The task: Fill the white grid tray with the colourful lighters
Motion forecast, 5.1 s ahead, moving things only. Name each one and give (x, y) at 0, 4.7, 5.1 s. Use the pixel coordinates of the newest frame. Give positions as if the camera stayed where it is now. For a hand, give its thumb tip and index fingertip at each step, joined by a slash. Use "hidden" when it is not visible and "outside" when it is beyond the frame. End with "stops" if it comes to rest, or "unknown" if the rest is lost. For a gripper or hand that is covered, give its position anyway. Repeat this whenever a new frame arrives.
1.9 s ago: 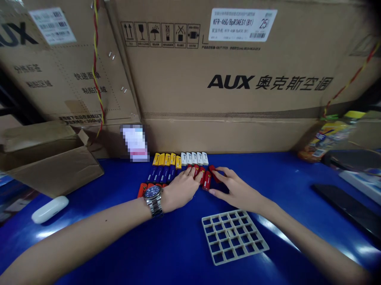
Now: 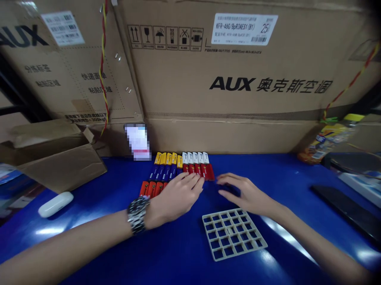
left hand: (195, 191)/(201, 183) (137, 216)/(143, 188) (157, 205)/(166, 189)
right hand: (223, 194)/(216, 187) (178, 162)/(178, 158) (175, 162)/(179, 157)

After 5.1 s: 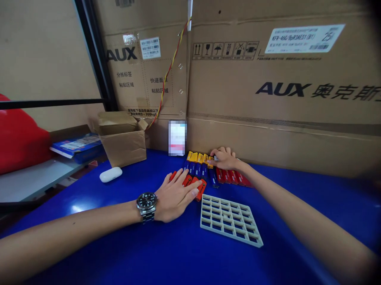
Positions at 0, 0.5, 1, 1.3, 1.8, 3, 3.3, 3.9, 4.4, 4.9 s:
yellow lighter: (210, 162) (210, 163) (211, 163) (217, 162) (265, 191) (271, 193) (270, 193) (226, 198) (222, 203) (224, 202)
left hand: (198, 191)/(203, 181) (208, 204)/(210, 184) (225, 273)/(231, 234) (221, 271)/(226, 237) (215, 266)/(227, 238) (211, 260)/(225, 239) (210, 254)/(215, 252) (211, 266)/(216, 259) stops
right hand: (209, 161)/(211, 158) (206, 161)/(209, 157) (207, 162)/(210, 156) (211, 162)/(214, 158) (259, 176)/(259, 196) (271, 178)/(271, 204) (272, 174)/(267, 201) (229, 192)/(222, 189) (221, 199)/(217, 200) (216, 161)/(214, 165)

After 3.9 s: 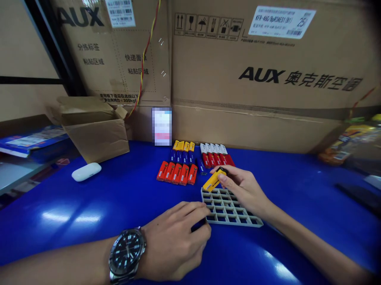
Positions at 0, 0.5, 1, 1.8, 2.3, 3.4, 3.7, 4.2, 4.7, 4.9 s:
yellow lighter: (192, 146) (192, 146) (192, 146) (195, 144) (234, 158) (247, 168) (246, 168) (245, 169) (234, 163) (232, 176)
right hand: (218, 174)/(211, 172) (210, 182)/(206, 184) (203, 147)/(201, 152) (195, 140)/(199, 145) (233, 155)/(234, 155) (246, 153)/(246, 171) (244, 155)/(246, 172) (244, 156)/(245, 173) (234, 159)/(229, 158) (235, 166)/(231, 164)

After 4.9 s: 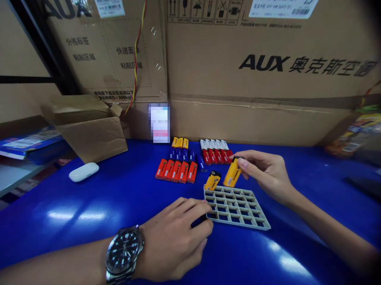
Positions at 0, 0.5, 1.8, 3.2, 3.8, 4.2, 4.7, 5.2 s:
yellow lighter: (233, 173) (214, 185) stops
yellow lighter: (186, 143) (186, 143) (186, 143) (241, 164) (252, 161) (247, 161) (248, 163) (237, 153)
right hand: (236, 162)/(231, 160) (222, 179)/(221, 178) (189, 141)/(192, 145) (231, 151)/(235, 168) (230, 159)/(244, 170) (228, 157)/(244, 174) (229, 160)/(241, 173) (240, 149)/(229, 158)

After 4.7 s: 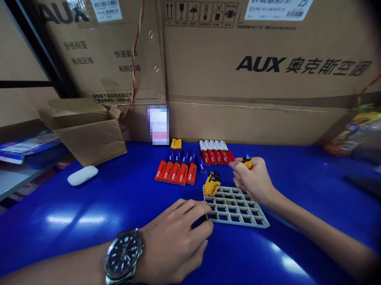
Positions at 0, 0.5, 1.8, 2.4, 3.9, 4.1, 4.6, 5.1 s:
yellow lighter: (247, 164) (236, 154) (212, 194) (213, 190) stops
yellow lighter: (179, 144) (179, 144) (179, 144) (179, 144) (242, 168) (247, 171) (246, 171) (245, 163)
right hand: (228, 161)/(240, 173) (239, 150)/(228, 159) (217, 191)/(221, 195) (189, 138)/(189, 142) (233, 152)/(239, 173) (233, 157)/(245, 175) (233, 159)/(245, 174) (229, 161)/(240, 171)

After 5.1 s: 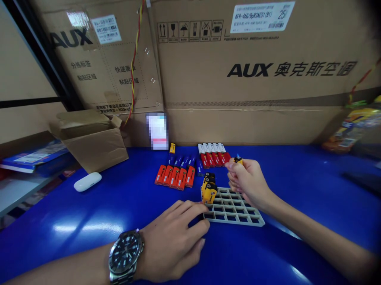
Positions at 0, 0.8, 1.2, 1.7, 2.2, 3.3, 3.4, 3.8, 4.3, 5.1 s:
yellow lighter: (238, 164) (229, 182) (211, 193) stops
yellow lighter: (173, 148) (173, 148) (173, 148) (173, 148) (173, 149) (237, 168) (240, 170) (244, 172) (244, 174) (228, 188)
white grid tray: (232, 206) (228, 197) stops
left hand: (202, 241)/(210, 232) (203, 241)/(217, 216) (203, 241)/(212, 227) stops
right hand: (223, 163)/(233, 172) (220, 173)/(221, 175) (211, 189)/(217, 195) (209, 148)/(215, 160) (173, 149)/(172, 149) (239, 152)/(238, 179) (240, 153)/(242, 182) (243, 156)/(247, 183) (241, 159)/(247, 186) (224, 180)/(225, 186)

